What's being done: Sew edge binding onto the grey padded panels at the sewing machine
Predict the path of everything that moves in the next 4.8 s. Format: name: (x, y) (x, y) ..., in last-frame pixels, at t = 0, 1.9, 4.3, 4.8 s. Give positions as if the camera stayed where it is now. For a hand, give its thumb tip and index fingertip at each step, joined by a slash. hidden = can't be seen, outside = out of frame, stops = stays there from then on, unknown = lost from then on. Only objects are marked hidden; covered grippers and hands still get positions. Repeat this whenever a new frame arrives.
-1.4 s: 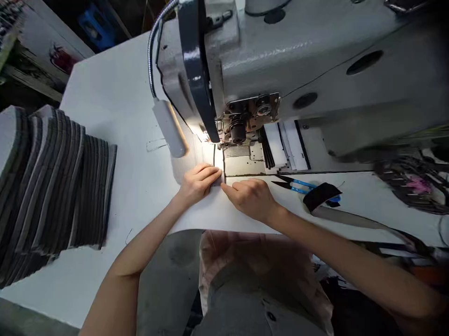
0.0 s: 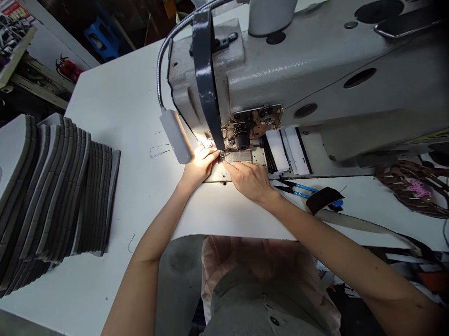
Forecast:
grey padded panel with black backing: hidden hidden (193, 262) (196, 247)
right hand: (234, 170)/(225, 167) (223, 152)/(228, 159) (215, 206)/(216, 214) (223, 199)/(225, 208)

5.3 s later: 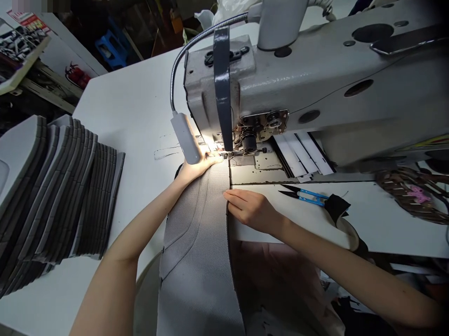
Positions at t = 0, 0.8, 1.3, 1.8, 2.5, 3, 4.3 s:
grey padded panel with black backing: (200, 247) (201, 241) (198, 236) (200, 237) (198, 242) (196, 241) (199, 232)
white binding strip with black edge: hidden (291, 153) (288, 142) (264, 179) (258, 257) (230, 236) (230, 224)
right hand: (230, 201)/(229, 210) (234, 199)/(233, 206) (294, 148)/(294, 150) (256, 187)/(257, 191) (237, 188)/(230, 191) (229, 261)/(237, 270) (234, 230)/(227, 198)

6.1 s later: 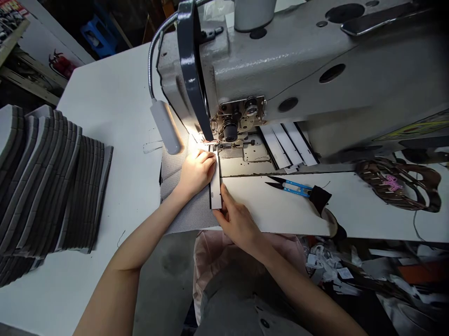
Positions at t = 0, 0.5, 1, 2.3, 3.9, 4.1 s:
grey padded panel with black backing: (181, 182) (179, 173) (179, 167) (181, 160) (182, 145) (180, 145)
white binding strip with black edge: (215, 175) (215, 167) (217, 161) (214, 157) hidden hidden
left hand: (214, 161)/(216, 163) (215, 170)/(219, 169) (213, 155)/(214, 162) (208, 167)/(218, 165) (206, 151)/(212, 154) (206, 151)/(212, 154)
right hand: (217, 209)/(221, 182) (217, 194)/(228, 164) (219, 176)/(228, 147) (228, 180)/(217, 178) (225, 174)/(215, 165) (225, 172)/(214, 166)

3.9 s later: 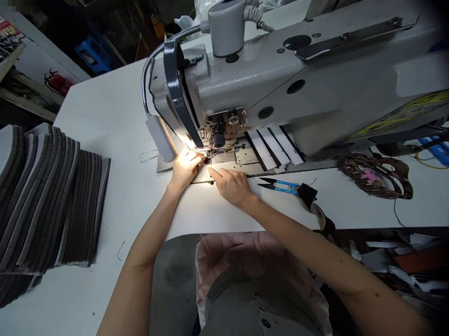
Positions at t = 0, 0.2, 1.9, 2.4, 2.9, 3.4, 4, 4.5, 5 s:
rounded grey padded panel: (5, 154) (5, 154) (5, 154) (5, 154) outside (173, 273) (183, 248) (183, 243) (192, 235)
orange fabric strip: hidden hidden hidden hidden (257, 244) (196, 200) (205, 222) (213, 243) (222, 236)
left hand: (200, 158)/(206, 160) (200, 158)/(205, 160) (433, 248)/(435, 268) (113, 234)/(124, 223) outside (172, 218)/(181, 207) (191, 169)/(192, 166) (198, 165)/(195, 163) (203, 158)/(197, 154)

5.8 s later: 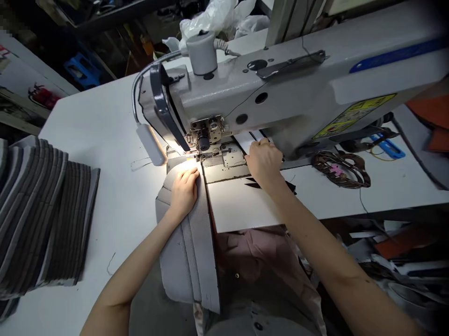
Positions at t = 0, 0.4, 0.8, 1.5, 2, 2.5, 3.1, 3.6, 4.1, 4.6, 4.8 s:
rounded grey padded panel: (186, 229) (181, 240) (180, 239) (179, 234) (180, 223) (177, 212) (175, 197) (175, 187) (174, 180) (173, 176) (174, 174)
white binding strip with black edge: (246, 143) (237, 165) (251, 227) (211, 226) (207, 219) (203, 207) (201, 197) (201, 188) (200, 180) (199, 174) (199, 172)
left hand: (193, 180)/(201, 175) (192, 183)/(201, 175) (188, 178)/(193, 173) (197, 179)/(202, 173) (197, 175)/(201, 175) (197, 186)/(204, 180) (198, 190)/(206, 180) (196, 182)/(204, 177) (196, 181)/(203, 175) stops
right hand: (251, 154)/(251, 153) (237, 170)/(242, 175) (201, 188)/(197, 192) (205, 180)/(204, 185) (220, 241)/(211, 225) (211, 227)/(203, 205) (210, 210)/(201, 193) (206, 224)/(203, 201) (206, 214)/(204, 196) (207, 203)/(205, 184) (205, 199)/(208, 176)

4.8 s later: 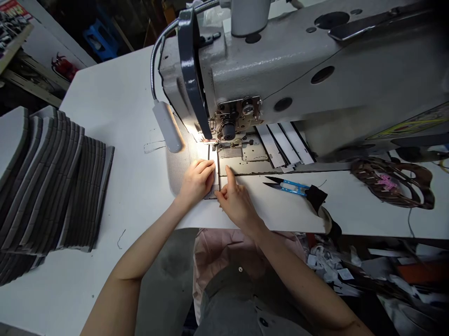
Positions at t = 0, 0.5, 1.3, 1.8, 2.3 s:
rounded grey padded panel: (188, 162) (190, 160) (188, 156) (190, 150) (190, 144)
white binding strip with black edge: (214, 162) (213, 160) (213, 157) (213, 152) hidden
left hand: (213, 170)/(219, 168) (213, 178)/(217, 177) (204, 174)/(217, 171) (206, 159)/(215, 158) (206, 156)/(213, 156)
right hand: (217, 192)/(223, 167) (218, 187)/(225, 161) (226, 185)/(220, 189) (227, 173)/(218, 173) (225, 163)/(215, 159)

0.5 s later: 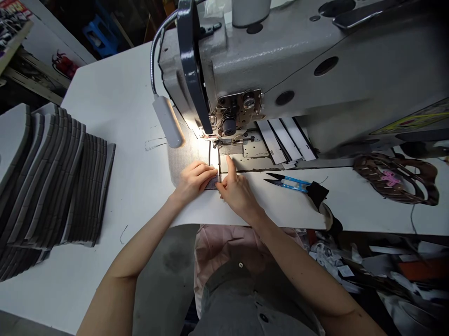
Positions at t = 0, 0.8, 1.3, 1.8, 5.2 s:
rounded grey padded panel: (191, 157) (189, 153) (190, 147) (191, 141) hidden
left hand: (214, 174)/(217, 174) (205, 171)/(218, 168) (206, 156)/(216, 155) (206, 153)/(213, 153) (180, 154)/(189, 151)
right hand: (219, 183)/(226, 158) (226, 182)/(220, 186) (228, 170)/(218, 170) (225, 160)/(216, 155) (183, 187)/(188, 171)

